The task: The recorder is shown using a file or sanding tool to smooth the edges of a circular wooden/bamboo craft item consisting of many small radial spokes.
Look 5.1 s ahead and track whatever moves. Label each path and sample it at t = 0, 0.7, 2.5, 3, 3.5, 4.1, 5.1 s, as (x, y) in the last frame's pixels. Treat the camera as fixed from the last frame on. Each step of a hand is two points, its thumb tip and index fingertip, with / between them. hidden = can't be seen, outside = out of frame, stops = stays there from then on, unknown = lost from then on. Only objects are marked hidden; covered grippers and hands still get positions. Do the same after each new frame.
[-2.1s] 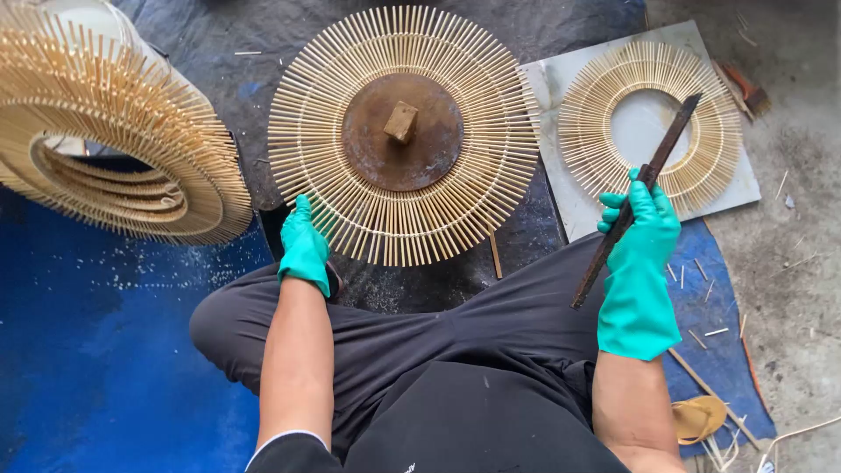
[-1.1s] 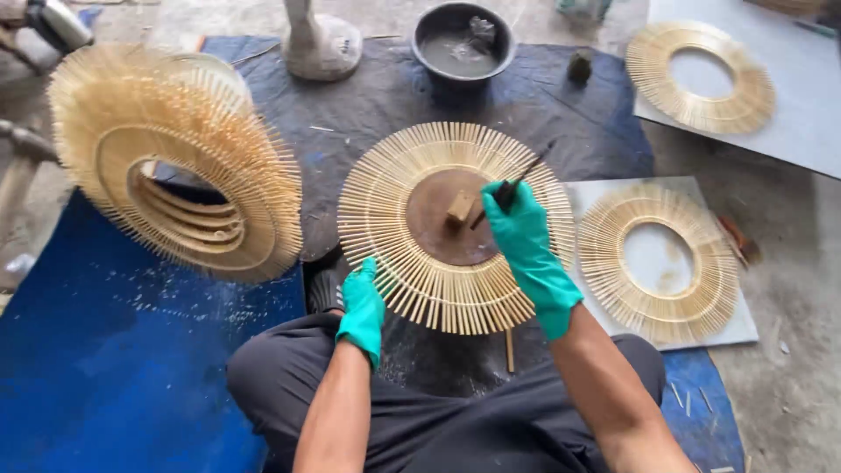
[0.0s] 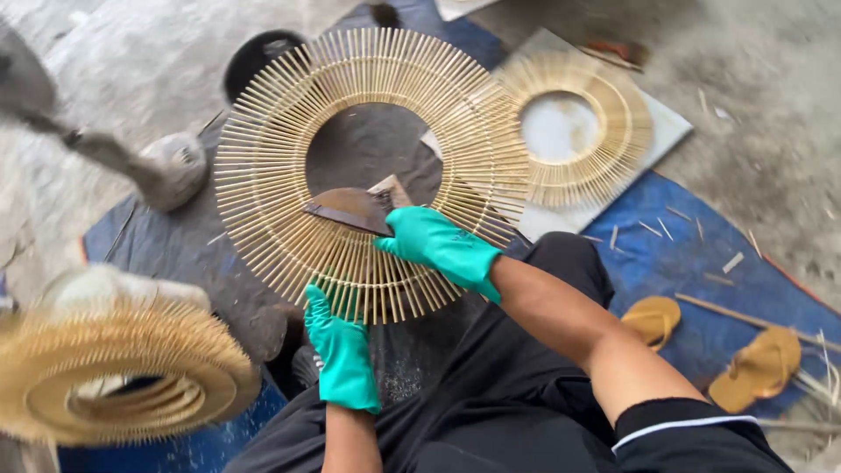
bamboo spoke ring: (373, 171) (588, 153) (584, 140) stops
bamboo spoke ring with hanging loop: hidden hidden outside outside (35, 449) (365, 245) (364, 249)
long dark metal blade tool: (361, 218) (555, 167) hidden hidden hidden (503, 240) (490, 236)
left hand: (344, 274)/(358, 263) (212, 387)/(217, 371) outside outside outside (381, 365)/(379, 327) (322, 300)/(321, 291)
right hand: (378, 243)/(390, 233) (553, 189)/(565, 191) unknown

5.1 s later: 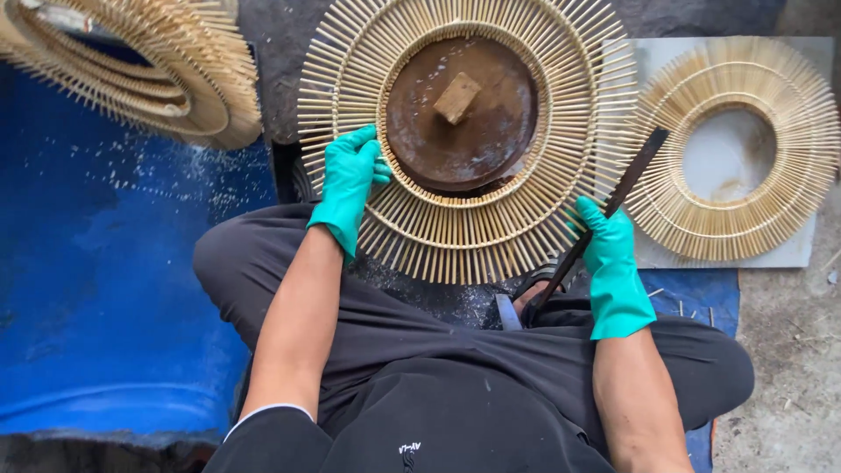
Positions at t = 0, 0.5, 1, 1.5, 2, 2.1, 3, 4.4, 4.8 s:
bamboo spoke ring with hanging loop: (464, 118) (464, 117) (461, 124) (458, 121) (474, 105) (478, 105) (455, 122) (454, 121) (455, 132)
long dark metal blade tool: (602, 219) (612, 210) (607, 214) (603, 228) (517, 297) hidden hidden hidden hidden
round brown turntable with wooden centre block: (460, 112) (460, 112) (460, 122) (457, 120) (475, 106) (479, 107) (457, 127) stops
left hand: (376, 142)/(379, 126) (375, 146)/(376, 129) (374, 146)/(380, 133) (382, 160)/(388, 156) (400, 160)/(400, 160) (401, 159)/(401, 159) (400, 59)/(377, 59) (403, 56)/(381, 63) (401, 63)/(382, 70)
right hand: (583, 205)/(585, 195) (589, 197)/(594, 190) (581, 199)/(591, 196) (610, 201)/(593, 210) (570, 217)/(565, 216) (573, 216)/(570, 217) (542, 54)/(564, 60) (472, 39)/(509, 49) (495, 38)/(524, 46)

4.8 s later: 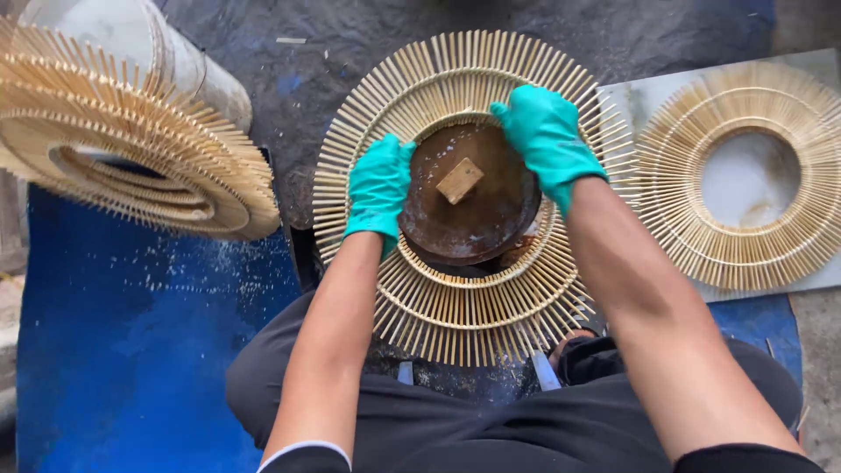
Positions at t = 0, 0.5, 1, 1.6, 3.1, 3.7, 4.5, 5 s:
bamboo spoke ring with hanging loop: (470, 194) (476, 179) (467, 170) (480, 170) (463, 175) (463, 175) (471, 157) (460, 160)
round brown turntable with wooden centre block: (467, 188) (472, 176) (467, 170) (479, 167) (467, 175) (463, 177) (471, 157) (461, 161)
left hand: (409, 142)/(392, 149) (338, 145)/(306, 139) (372, 174)/(347, 163) (462, 99)/(444, 93) (417, 127)/(393, 114) (430, 97)/(407, 96) (365, 127)/(367, 124) (435, 102)/(413, 76)
right hand: (495, 104)/(525, 105) (636, 219)/(616, 223) (613, 79)/(616, 97) (507, 98)/(540, 104) (533, 102)/(558, 96) (460, 93)/(489, 94) (631, 58)/(629, 85) (468, 79)/(500, 78)

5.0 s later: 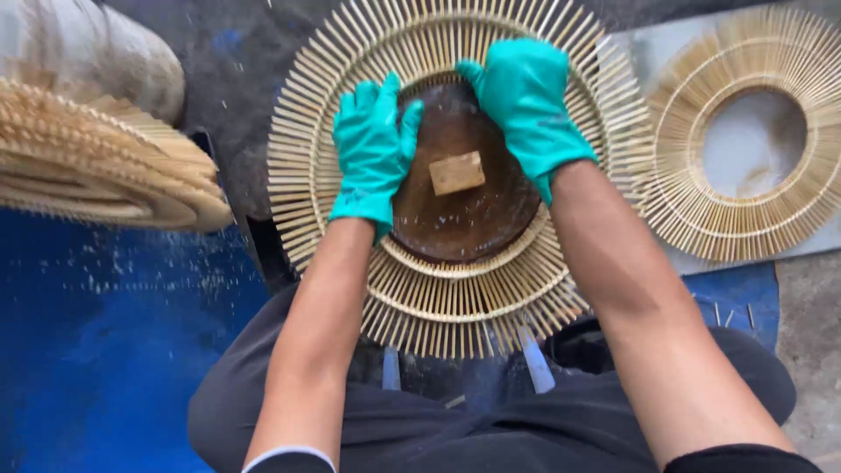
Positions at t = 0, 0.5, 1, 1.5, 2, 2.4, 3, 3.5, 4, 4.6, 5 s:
bamboo spoke ring with hanging loop: (456, 172) (468, 160) (465, 170) (466, 164) (483, 163) (474, 166) (461, 176) (454, 152) (479, 156) (469, 297) (469, 297)
long dark metal blade tool: hidden hidden hidden hidden (548, 247) (560, 254) hidden hidden hidden (794, 303) (585, 466)
thin flat bamboo stick: hidden hidden hidden (549, 304) (549, 304) hidden hidden hidden (602, 221) (799, 343) outside
round brown turntable with wooden centre block: (457, 173) (468, 160) (465, 169) (460, 162) (466, 169) (461, 167) (458, 177) (451, 147) (470, 158) (469, 282) (469, 282)
left hand: (424, 107)/(396, 74) (375, 126)/(371, 105) (379, 148)/(362, 119) (473, 238)/(428, 148) (467, 242)/(418, 141) (466, 247)/(418, 152) (468, 256)/(423, 170) (467, 230)/(419, 155) (477, 248)/(433, 184) (461, 348)/(411, 269) outside/(542, 445)

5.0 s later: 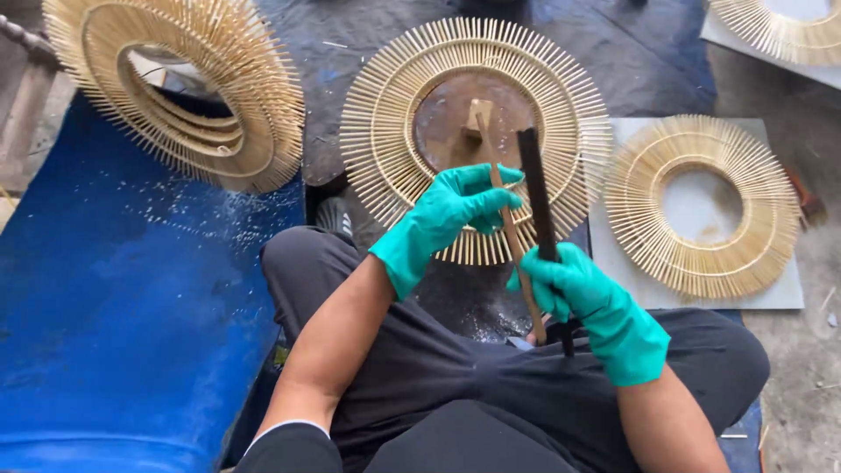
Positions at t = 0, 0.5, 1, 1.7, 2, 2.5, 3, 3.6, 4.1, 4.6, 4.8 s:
bamboo spoke ring with hanging loop: (474, 131) (474, 131) (467, 112) (466, 117) (472, 124) (469, 121) (468, 120) (470, 118) (480, 109) stops
long dark metal blade tool: (545, 240) (575, 205) (628, 188) (606, 182) (626, 202) (539, 246) (529, 249) (524, 252) (596, 224) (593, 196) (640, 200)
thin flat bamboo stick: (511, 230) (533, 189) (608, 189) (610, 182) (625, 157) (526, 249) (541, 254) (527, 229) (548, 206) (534, 167) (597, 173)
round brown turntable with wooden centre block: (476, 124) (476, 124) (467, 112) (466, 116) (473, 122) (469, 120) (468, 118) (470, 116) (482, 105) stops
left hand: (502, 194)/(515, 177) (525, 198)/(531, 179) (470, 183)/(440, 119) (471, 188)/(442, 119) (474, 184)/(447, 126) (479, 182)/(451, 121) (481, 179)/(448, 120) (483, 178)/(450, 119) (523, 204)/(527, 137) (494, 147)/(507, 141) (484, 162)/(474, 124)
right hand: (529, 263)/(521, 279) (550, 213)/(540, 216) (605, 198)/(615, 211) (594, 188)/(600, 198) (617, 198)/(603, 194) (551, 223)/(519, 227) (535, 220)/(505, 230) (539, 215)/(507, 225) (595, 206)/(571, 221) (572, 200)/(572, 194) (612, 196)/(612, 209)

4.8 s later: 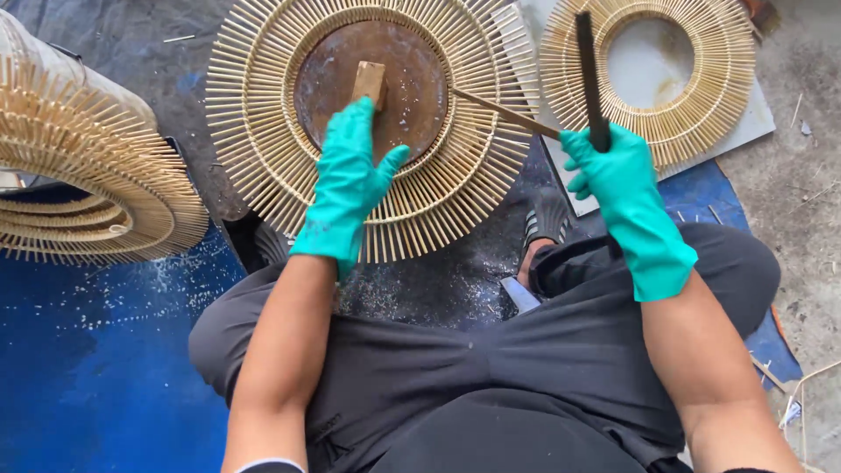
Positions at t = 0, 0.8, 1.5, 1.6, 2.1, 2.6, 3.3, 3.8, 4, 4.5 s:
long dark metal blade tool: (598, 131) (574, 121) (576, 116) (589, 111) (565, 116) (585, 110) (575, 110) (520, 258) (524, 250) (580, 214)
thin flat bamboo stick: (539, 127) (538, 133) (533, 123) (540, 113) (532, 128) (540, 112) (542, 120) (498, 213) (499, 215) (540, 189)
left hand: (405, 153)/(374, 109) (405, 161)/(329, 111) (396, 165)/(323, 107) (385, 172)/(326, 106) (397, 166)/(328, 109) (391, 171)/(333, 110) (399, 170)/(337, 110) (425, 148)/(353, 108) (426, 150)/(352, 106) (413, 158)/(350, 102)
right hand: (564, 139)/(569, 150) (550, 131)/(557, 137) (553, 120)/(559, 130) (562, 114)/(567, 124) (542, 125)/(552, 133) (558, 112)/(564, 124) (557, 115)/(564, 126) (520, 217)/(501, 217) (517, 222)/(499, 222) (565, 182)/(553, 183)

